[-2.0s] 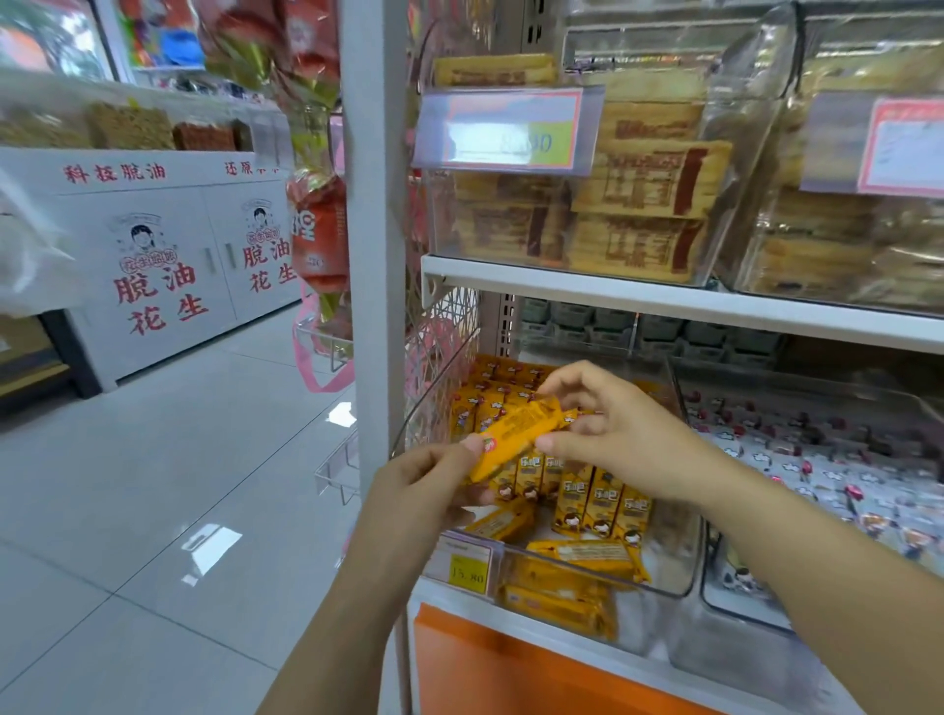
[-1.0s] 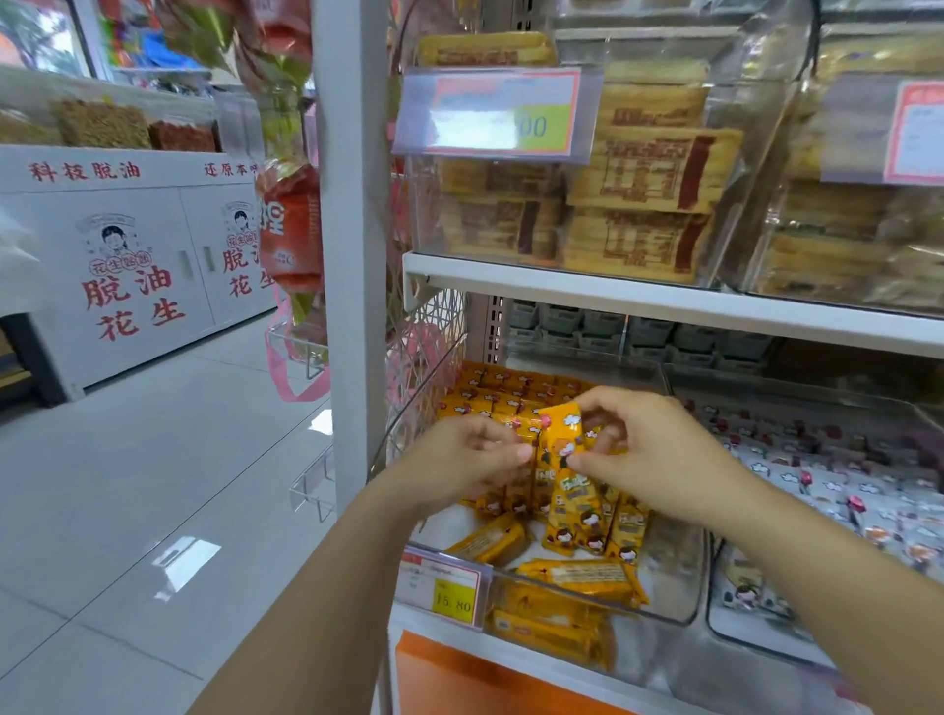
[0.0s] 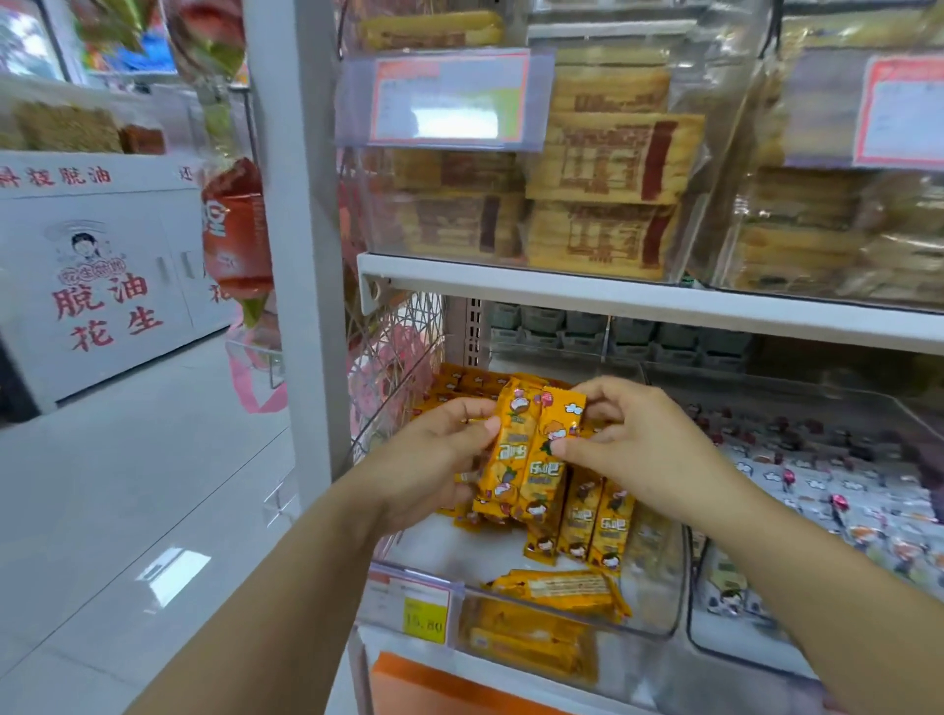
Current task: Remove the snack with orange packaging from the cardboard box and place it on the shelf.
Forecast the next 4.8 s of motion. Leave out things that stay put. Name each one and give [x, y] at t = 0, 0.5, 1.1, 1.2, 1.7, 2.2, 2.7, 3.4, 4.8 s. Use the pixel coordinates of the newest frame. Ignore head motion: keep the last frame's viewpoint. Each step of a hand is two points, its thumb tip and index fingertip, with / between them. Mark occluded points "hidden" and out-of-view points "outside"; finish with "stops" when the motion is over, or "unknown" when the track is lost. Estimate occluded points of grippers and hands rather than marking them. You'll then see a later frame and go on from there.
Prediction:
orange snack packet: [547, 457] [517, 454] [519, 479] [522, 496] [511, 513] stops
orange snack packet: [507, 451] [475, 437] [478, 478] [483, 506] [466, 519] stops
orange snack packet: [559, 588] [559, 588] [559, 588] [559, 588] [549, 593] [499, 462] [465, 410] [453, 500] [422, 525]
orange snack packet: [531, 624] [531, 624] [531, 624] [531, 624] [531, 624] [531, 624] [531, 624] [531, 624] [491, 466]
left hand: [504, 423]/[515, 417] [499, 454]/[488, 395] [485, 461]/[486, 414] [496, 480]/[501, 430] [468, 506]/[481, 451] [490, 476]/[494, 424] [445, 431]/[446, 374] [461, 468]/[469, 432] [475, 481]/[489, 445]
right hand: [542, 442]/[551, 409] [510, 440]/[518, 400] [510, 462]/[516, 420] [514, 474]/[522, 430] [528, 597]/[486, 564] [503, 459]/[481, 424] [482, 396]/[495, 370] [541, 470]/[541, 453] [510, 490]/[495, 419]

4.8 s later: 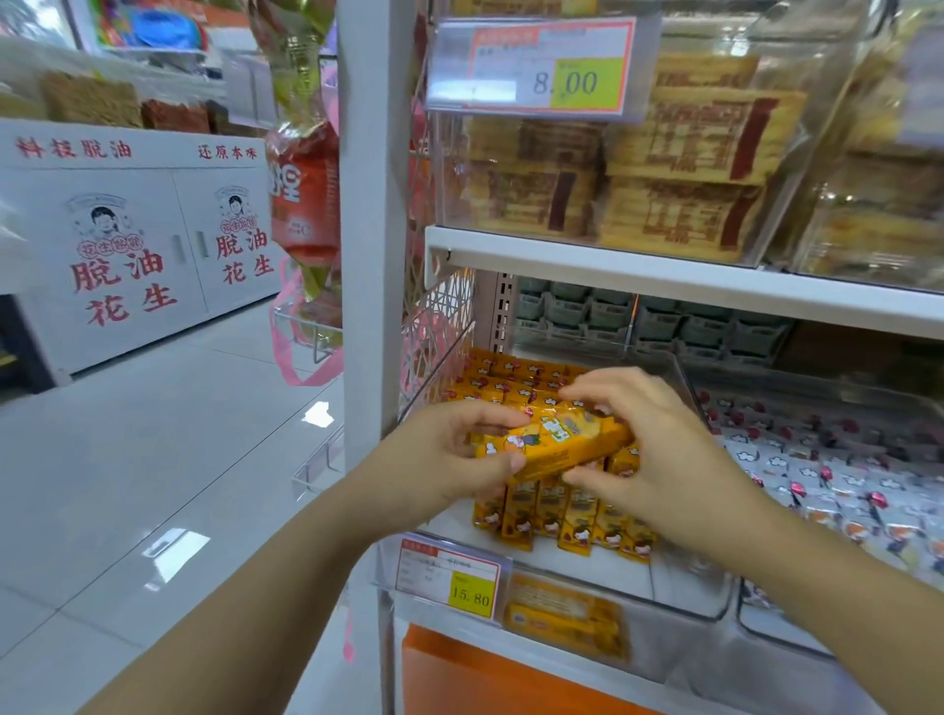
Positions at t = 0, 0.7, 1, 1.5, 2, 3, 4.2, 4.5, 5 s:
orange snack packet: [553, 441] [467, 426] [449, 431] [453, 469] [453, 469] hidden hidden hidden hidden
orange snack packet: [565, 613] [565, 613] [565, 613] [565, 613] [580, 603] [607, 425] [550, 506] [534, 506] [567, 481]
left hand: [525, 458]/[540, 424] [467, 414]/[480, 352] [403, 410]/[415, 397] [393, 448]/[415, 440] [424, 433]/[449, 426] [532, 454]/[532, 417] [532, 459]/[562, 413] [508, 449]/[527, 398] [490, 480]/[502, 421]
right hand: [557, 470]/[548, 398] [467, 447]/[468, 370] [440, 420]/[450, 379] [480, 535]/[482, 533] [504, 548]/[502, 558] [614, 416]/[623, 378] [553, 487]/[550, 447] [533, 490]/[530, 449] [567, 469]/[566, 425]

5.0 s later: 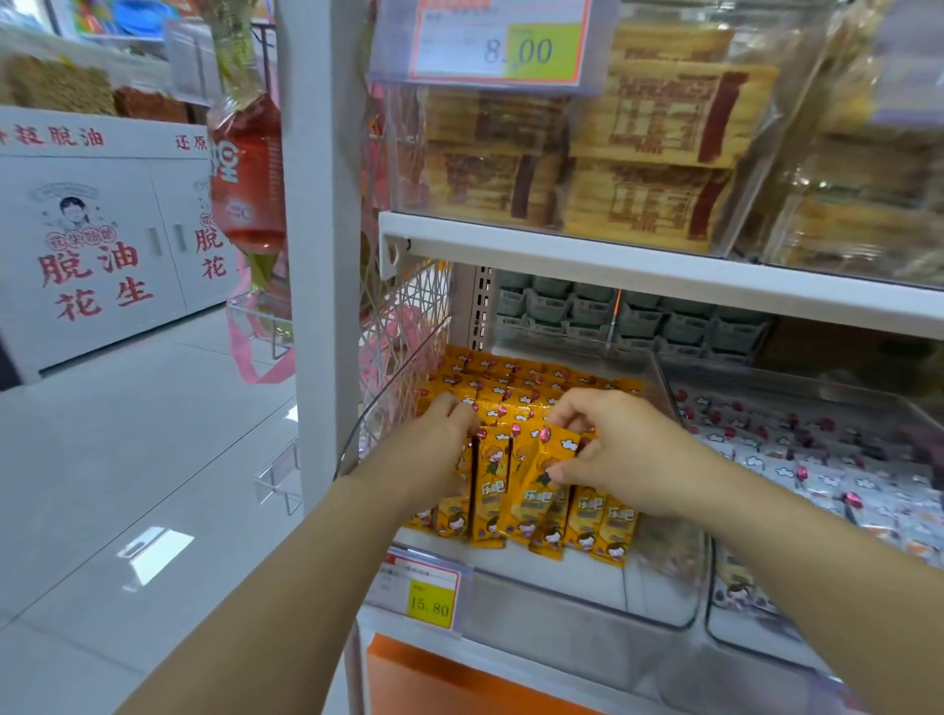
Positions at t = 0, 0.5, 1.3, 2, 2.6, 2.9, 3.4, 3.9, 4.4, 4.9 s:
orange snack packet: [537, 484] [498, 515] [545, 477] [505, 490] [516, 492] [514, 498] [497, 478] [498, 476] [495, 484] [495, 486]
left hand: [462, 482]/[474, 421] [439, 486]/[485, 405] [497, 457]/[498, 415] [489, 473]/[489, 422] [490, 481]/[496, 427] [488, 486]/[491, 438] [470, 459]/[496, 410] [461, 454]/[484, 406] [487, 485]/[495, 404] [493, 498]/[493, 417]
right hand: [537, 471]/[536, 425] [500, 499]/[498, 455] [543, 460]/[545, 419] [503, 467]/[489, 428] [508, 466]/[496, 428] [501, 470]/[486, 428] [500, 446]/[496, 412] [500, 442]/[499, 410] [487, 447]/[490, 415] [508, 476]/[524, 417]

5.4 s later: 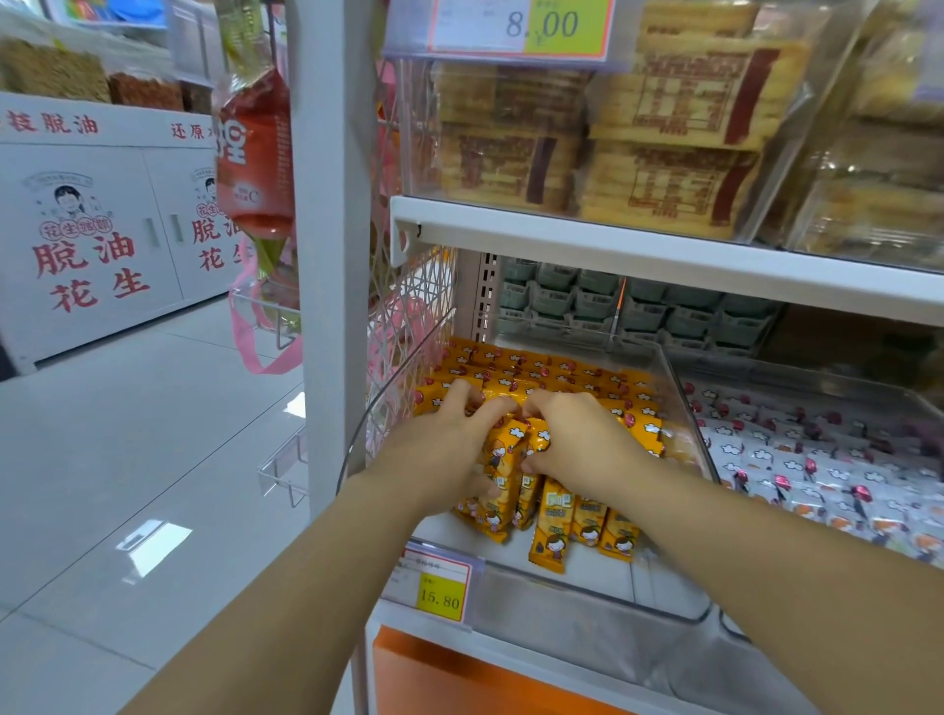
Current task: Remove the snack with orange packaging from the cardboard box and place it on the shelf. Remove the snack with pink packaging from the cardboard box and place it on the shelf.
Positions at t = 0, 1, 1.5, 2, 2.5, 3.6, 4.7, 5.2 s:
left hand: [497, 484]/[512, 399] [496, 470]/[504, 406] [490, 448]/[508, 388] [488, 465]/[515, 427] [694, 654]/[721, 634] outside outside outside
right hand: [516, 462]/[517, 404] [541, 449]/[526, 416] [550, 506]/[524, 505] [554, 498]/[537, 506] outside outside outside outside

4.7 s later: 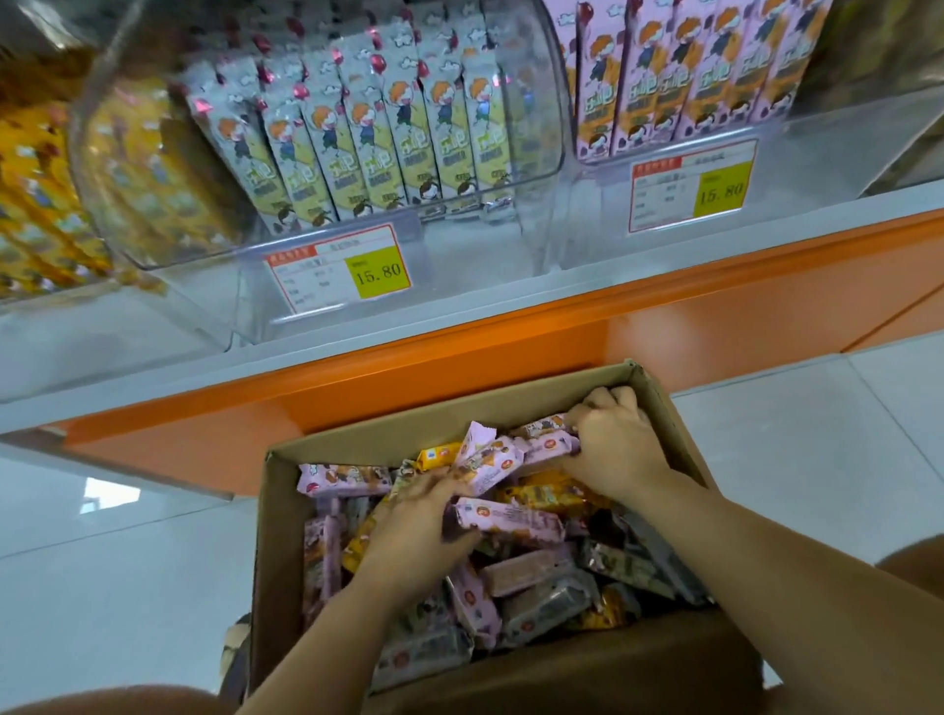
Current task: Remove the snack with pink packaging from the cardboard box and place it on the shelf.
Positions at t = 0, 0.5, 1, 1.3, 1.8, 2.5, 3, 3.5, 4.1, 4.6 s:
bunch of pink snack packets: [509, 472] [514, 475] [521, 489] [525, 484] [542, 417] outside outside outside outside outside
left hand: [485, 525]/[479, 488] [498, 518]/[469, 468] [497, 537]/[495, 468] [500, 538]/[501, 467] [516, 510]/[500, 403] [820, 89]/outside outside outside outside outside
right hand: [554, 447]/[566, 416] [526, 463]/[526, 444] [537, 483]/[513, 442] [546, 482]/[520, 456] [591, 439]/[550, 400] outside outside outside outside outside

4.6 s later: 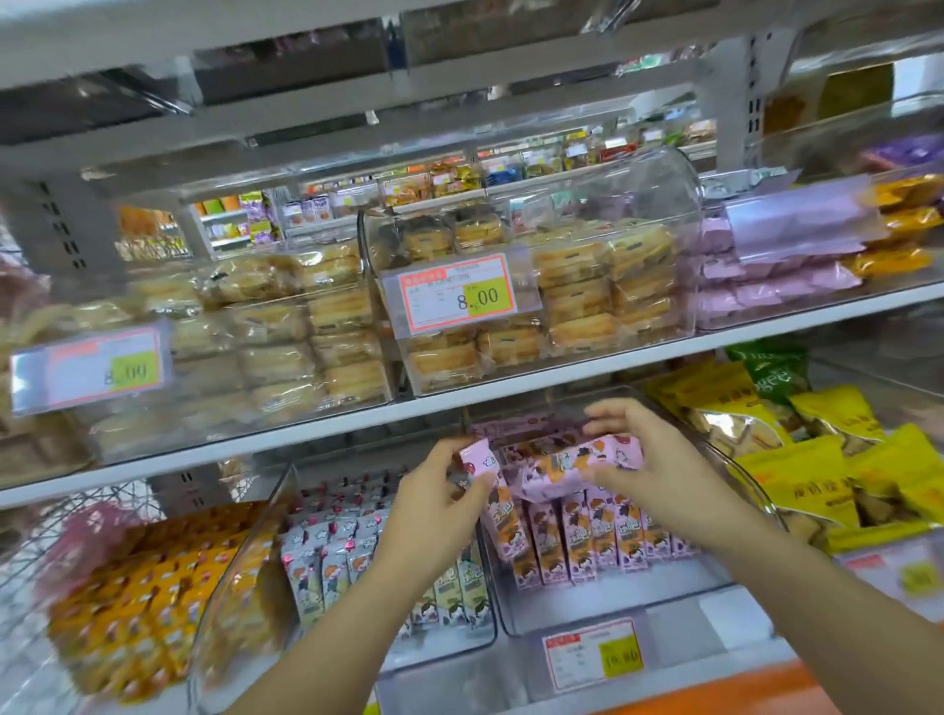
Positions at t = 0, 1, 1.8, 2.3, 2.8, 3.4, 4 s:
bunch of pink snack packets: [543, 475] [528, 538] [535, 546] [528, 552] [529, 555] [534, 559] [532, 568]
pink snack packet: hidden [629, 432] [629, 432] [610, 425] [630, 432] [628, 466] [605, 510]
left hand: [491, 464]/[478, 430] [526, 528]/[517, 503] [520, 516]/[521, 489] [538, 514]/[539, 475] [555, 528]/[550, 479] [577, 504]/[577, 459] [564, 507]/[567, 470]
right hand: [576, 467]/[579, 416] [510, 546]/[505, 502] [529, 534]/[526, 485] [588, 458]/[590, 430] [653, 442]/[643, 415] [628, 458]/[648, 451] [612, 495]/[580, 475]

